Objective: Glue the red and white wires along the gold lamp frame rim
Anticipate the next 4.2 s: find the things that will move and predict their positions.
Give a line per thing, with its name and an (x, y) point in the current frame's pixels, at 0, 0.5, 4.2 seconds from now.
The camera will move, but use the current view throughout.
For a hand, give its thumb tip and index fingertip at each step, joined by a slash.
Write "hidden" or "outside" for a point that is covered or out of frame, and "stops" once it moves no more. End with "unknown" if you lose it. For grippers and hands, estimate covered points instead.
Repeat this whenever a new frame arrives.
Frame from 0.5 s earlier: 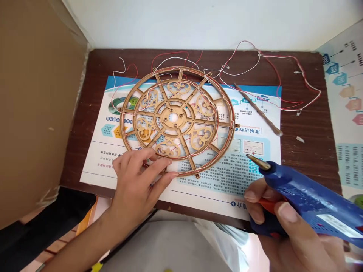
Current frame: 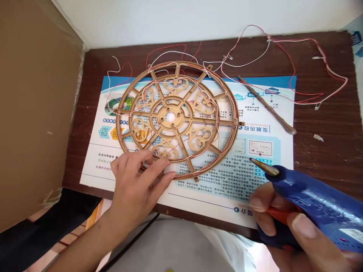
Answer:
round gold lamp frame with red and white wires: (173, 119) (174, 118) (182, 120)
left hand: (165, 166)/(168, 165) (165, 167)/(168, 166) (149, 168)/(148, 174)

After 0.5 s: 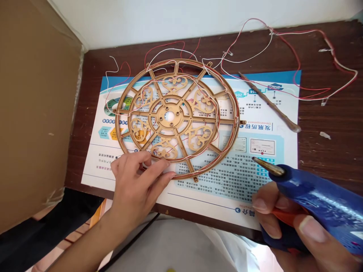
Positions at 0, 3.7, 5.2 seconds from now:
blue hot glue gun: (323, 210) hidden (333, 211)
round gold lamp frame with red and white wires: (172, 117) (179, 119) (155, 112)
left hand: (165, 167)/(167, 166) (147, 168)/(146, 174) (130, 171)/(146, 172)

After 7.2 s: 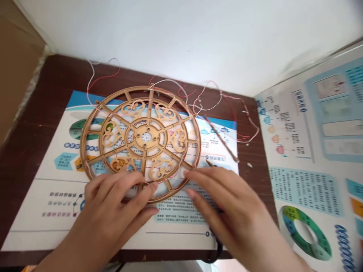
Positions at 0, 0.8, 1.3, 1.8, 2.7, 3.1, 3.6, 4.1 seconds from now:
thin bronze metal spatula tool: (221, 138) hidden hidden (199, 238) (215, 204) (190, 221) (217, 260) (207, 249)
round gold lamp frame with red and white wires: (146, 138) (137, 141) stops
left hand: (149, 198)/(154, 186) (87, 215)/(119, 212) outside/(143, 250) outside (119, 201)/(133, 199) (134, 238)/(143, 223) (134, 229)/(147, 233) (144, 230)/(157, 235)

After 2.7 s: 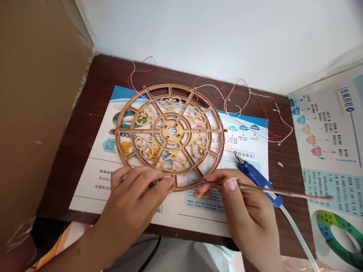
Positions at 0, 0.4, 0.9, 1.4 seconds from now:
thin bronze metal spatula tool: (264, 190) (242, 201) (269, 240) (251, 236)
left hand: (160, 184)/(171, 184) (188, 211)/(187, 203) (176, 208)/(188, 213) (186, 211)/(197, 216)
right hand: (223, 175)/(203, 184) (216, 191)/(201, 206) (213, 211)/(197, 223) (228, 217)/(209, 227)

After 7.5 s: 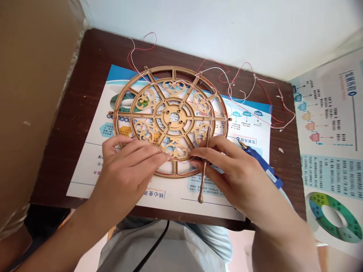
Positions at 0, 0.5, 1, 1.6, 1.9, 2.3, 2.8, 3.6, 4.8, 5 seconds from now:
thin bronze metal spatula tool: (205, 164) (203, 167) (212, 168) (218, 169) (220, 168) (214, 171) (220, 168) (213, 170) (196, 171) (196, 174)
left hand: (156, 156)/(170, 160) (155, 155)/(168, 161) (151, 156)/(167, 161) (154, 155)/(164, 162) (160, 155)/(164, 162) (169, 158)/(166, 164) (166, 158)/(168, 163) (159, 160)/(168, 165) (155, 161)/(168, 163) (156, 161)/(167, 166)
right hand: (195, 157)/(189, 161) (196, 159)/(190, 165) (206, 153)/(189, 156) (197, 155)/(191, 162) (199, 156)/(192, 163) (193, 155)/(198, 164) (195, 154)/(195, 165) (194, 152)/(194, 162) (183, 158)/(179, 164) (185, 162)/(178, 165)

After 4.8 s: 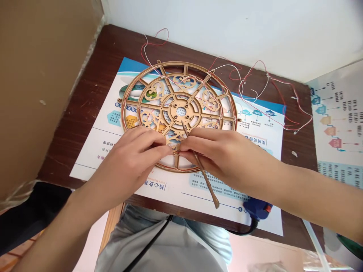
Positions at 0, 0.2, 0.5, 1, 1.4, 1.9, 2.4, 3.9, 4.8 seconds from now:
thin bronze metal spatula tool: (200, 165) (200, 168) (202, 176) (197, 175) (200, 172) (196, 172) (207, 190) (222, 177) (258, 152)
left hand: (159, 150)/(171, 154) (159, 150)/(171, 157) (162, 150)/(171, 158) (167, 149)/(172, 152) (166, 150)/(170, 157) (169, 149)/(170, 157) (170, 146)/(170, 157) (167, 146)/(165, 147) (166, 144)/(162, 144)
right hand: (187, 150)/(183, 157) (188, 155)/(181, 158) (185, 156)/(178, 161) (183, 155)/(179, 161) (185, 154)/(181, 160) (186, 154)/(181, 163) (197, 172)/(179, 159) (189, 162)/(175, 162) (189, 147)/(184, 153)

